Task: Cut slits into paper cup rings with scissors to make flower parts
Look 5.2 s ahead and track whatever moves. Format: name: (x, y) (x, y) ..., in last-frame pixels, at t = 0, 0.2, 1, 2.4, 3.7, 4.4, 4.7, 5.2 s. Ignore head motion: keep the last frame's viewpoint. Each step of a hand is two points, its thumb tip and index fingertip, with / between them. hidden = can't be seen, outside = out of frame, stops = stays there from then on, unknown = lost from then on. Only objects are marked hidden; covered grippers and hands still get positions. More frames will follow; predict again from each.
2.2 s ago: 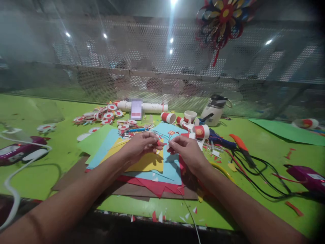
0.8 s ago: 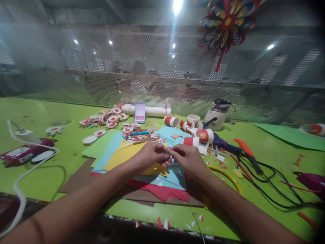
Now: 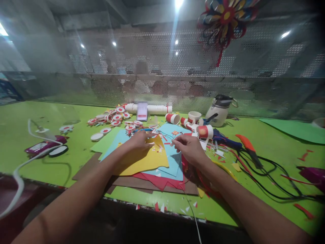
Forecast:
yellow paper sheet: (142, 157) (141, 151) (178, 107) (134, 173) (133, 179) stops
small red-and-white paper cup piece: (172, 142) (173, 141) (195, 122) (152, 172) (152, 173) (155, 163) (156, 157) (155, 157)
left hand: (154, 144)/(154, 139) (148, 136)/(148, 137) (164, 98)/(165, 98) (148, 150)/(148, 154) (167, 144)/(167, 146) (148, 109)/(147, 109) (160, 120)/(158, 122) unknown
right hand: (173, 141)/(172, 145) (173, 140)/(173, 145) (195, 122)/(194, 125) (155, 169)/(152, 172) (154, 168)/(153, 174) (153, 157)/(154, 159) (154, 152)/(154, 149) unknown

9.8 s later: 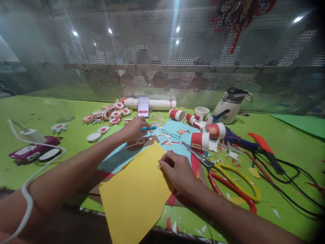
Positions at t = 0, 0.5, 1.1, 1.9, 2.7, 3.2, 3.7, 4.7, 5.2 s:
small red-and-white paper cup piece: (159, 167) (160, 166) (160, 165) (168, 147) (171, 146) (173, 147) stops
left hand: (147, 132)/(150, 131) (149, 138)/(150, 139) (153, 131)/(155, 130) (168, 143)/(170, 143) (171, 143)/(169, 138) (174, 147)/(173, 144) (172, 146)/(171, 143) (175, 147)/(176, 147) (174, 147)/(171, 144)
right hand: (162, 162)/(160, 167) (163, 163)/(161, 167) (161, 160)/(161, 165) (169, 145)/(167, 144) (171, 142)/(169, 143) (174, 142)/(172, 142) (175, 141)/(173, 141) stops

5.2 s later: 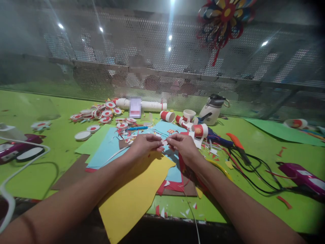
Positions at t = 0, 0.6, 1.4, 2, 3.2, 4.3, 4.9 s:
left hand: (164, 143)/(162, 141) (164, 142)/(162, 143) (165, 143)/(162, 144) (161, 144)/(159, 142) (165, 146)/(163, 147) (168, 149)/(169, 149) (166, 146)/(167, 145)

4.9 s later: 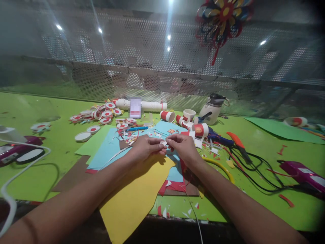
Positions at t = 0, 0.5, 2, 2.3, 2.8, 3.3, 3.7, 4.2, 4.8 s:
left hand: (167, 146)/(168, 145) (167, 141)/(168, 144) (164, 137)/(169, 139) (166, 141)/(167, 146) (167, 145)/(168, 150) (169, 148)/(168, 156) (168, 146)/(168, 152) (166, 141)/(167, 144) (165, 141)/(166, 146)
right hand: (167, 137)/(166, 140) (168, 135)/(167, 136) (167, 134)/(164, 140) (164, 139)/(165, 144) (165, 141)/(166, 147) (164, 142)/(166, 149) (165, 137)/(164, 145) (161, 146)/(159, 135) (161, 146)/(159, 135)

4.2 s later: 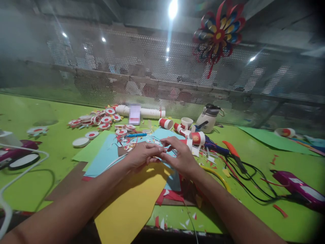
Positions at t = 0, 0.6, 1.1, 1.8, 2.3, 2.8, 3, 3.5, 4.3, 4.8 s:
left hand: (165, 149)/(166, 152) (164, 149)/(165, 154) (163, 147)/(163, 152) (164, 153)/(163, 156) (163, 150)/(163, 153) (163, 153)/(162, 157) (164, 153)/(165, 152) (164, 156)/(166, 154) (165, 150)/(166, 155) (165, 150)/(167, 154)
right hand: (161, 154)/(159, 143) (160, 154)/(158, 143) (162, 153)/(159, 143) (160, 156)/(156, 143) (167, 144)/(166, 149) (164, 148)/(165, 153) (166, 147)/(165, 151) (166, 149)/(164, 153) (166, 146)/(164, 152) (166, 145)/(163, 151)

